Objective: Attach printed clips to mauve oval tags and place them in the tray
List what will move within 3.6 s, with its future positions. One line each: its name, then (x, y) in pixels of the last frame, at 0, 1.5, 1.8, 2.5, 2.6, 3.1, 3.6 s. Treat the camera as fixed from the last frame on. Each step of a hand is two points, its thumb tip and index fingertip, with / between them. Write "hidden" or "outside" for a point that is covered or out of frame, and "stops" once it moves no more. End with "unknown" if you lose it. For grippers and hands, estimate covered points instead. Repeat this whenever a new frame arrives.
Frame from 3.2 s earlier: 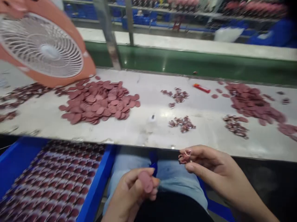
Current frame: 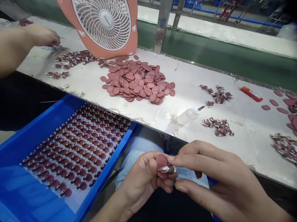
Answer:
mauve oval tag: (161, 163) hidden (69, 200) hidden hidden hidden hidden
clear glue bottle: (188, 117) (188, 117) (188, 117) (188, 117) (186, 117) (208, 121) (190, 142)
left hand: (156, 159)/(169, 168) (57, 205)/(61, 204) (62, 201)/(68, 201) (151, 105)/(153, 97) (153, 103)/(155, 97) (151, 106)/(153, 103) (174, 145)/(176, 159)

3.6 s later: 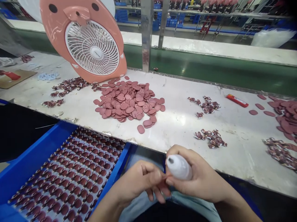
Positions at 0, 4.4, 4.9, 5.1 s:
clear glue bottle: (179, 167) (167, 128) stops
right hand: (166, 182)/(170, 168) (213, 75)/(217, 73) (209, 135)/(195, 138) (209, 136)/(203, 143)

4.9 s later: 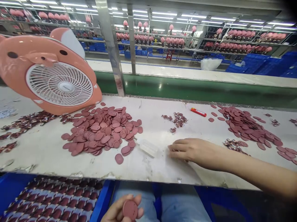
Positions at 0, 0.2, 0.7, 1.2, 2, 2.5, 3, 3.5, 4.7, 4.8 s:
mauve oval tag: hidden hidden (139, 208) outside outside outside outside outside outside outside
small printed clip: hidden hidden (167, 192) (149, 221) outside outside outside outside outside outside
right hand: (182, 152)/(172, 158) (183, 153)/(179, 161) (168, 197)/(163, 195) outside/(145, 221) outside outside outside unknown

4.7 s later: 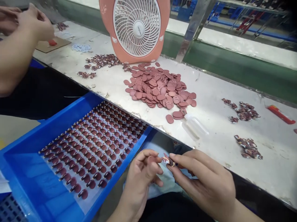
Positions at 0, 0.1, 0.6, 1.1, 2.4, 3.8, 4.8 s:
mauve oval tag: (152, 162) (155, 163) (172, 169) (214, 193) (201, 183) (205, 182) hidden
small printed clip: (168, 161) (161, 159) (164, 149) (196, 155) (225, 171) (216, 186) hidden
left hand: (157, 158)/(161, 154) (153, 153)/(155, 156) (149, 141)/(186, 146) (202, 179)/(210, 194) (203, 183)/(200, 174) (206, 179)/(203, 179) unknown
right hand: (176, 165)/(170, 158) (171, 163)/(166, 156) (169, 153)/(164, 147) (199, 161)/(195, 157) (221, 173)/(224, 167) (224, 194)/(222, 191) unknown

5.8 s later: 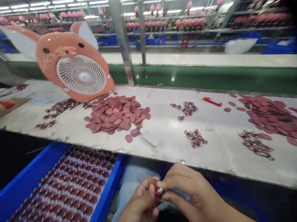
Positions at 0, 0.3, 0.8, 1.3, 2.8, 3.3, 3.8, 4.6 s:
clear glue bottle: (149, 138) (149, 138) (149, 138) (149, 138) (149, 138) (149, 138) (149, 138) (152, 159)
mauve oval tag: (155, 187) (150, 191) (139, 190) (129, 191) outside outside hidden hidden
small printed clip: (160, 192) (154, 194) (143, 192) (131, 194) outside hidden hidden hidden
mauve oval tag: (129, 138) (129, 138) (129, 138) (129, 138) (129, 138) (129, 138) (129, 138) (140, 173)
left hand: (154, 185)/(156, 184) (148, 187)/(151, 184) (134, 188)/(142, 184) (122, 187)/(135, 187) outside outside unknown
right hand: (165, 193)/(158, 196) (159, 194)/(154, 199) (146, 205)/(137, 178) (135, 195)/(127, 192) unknown

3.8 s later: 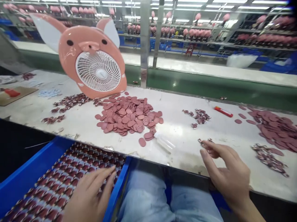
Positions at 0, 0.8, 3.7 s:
clear glue bottle: (165, 143) (175, 166) hidden
mauve oval tag: (142, 142) (162, 181) (155, 204)
right hand: (200, 154)/(201, 145) (168, 178)/(170, 160) unknown

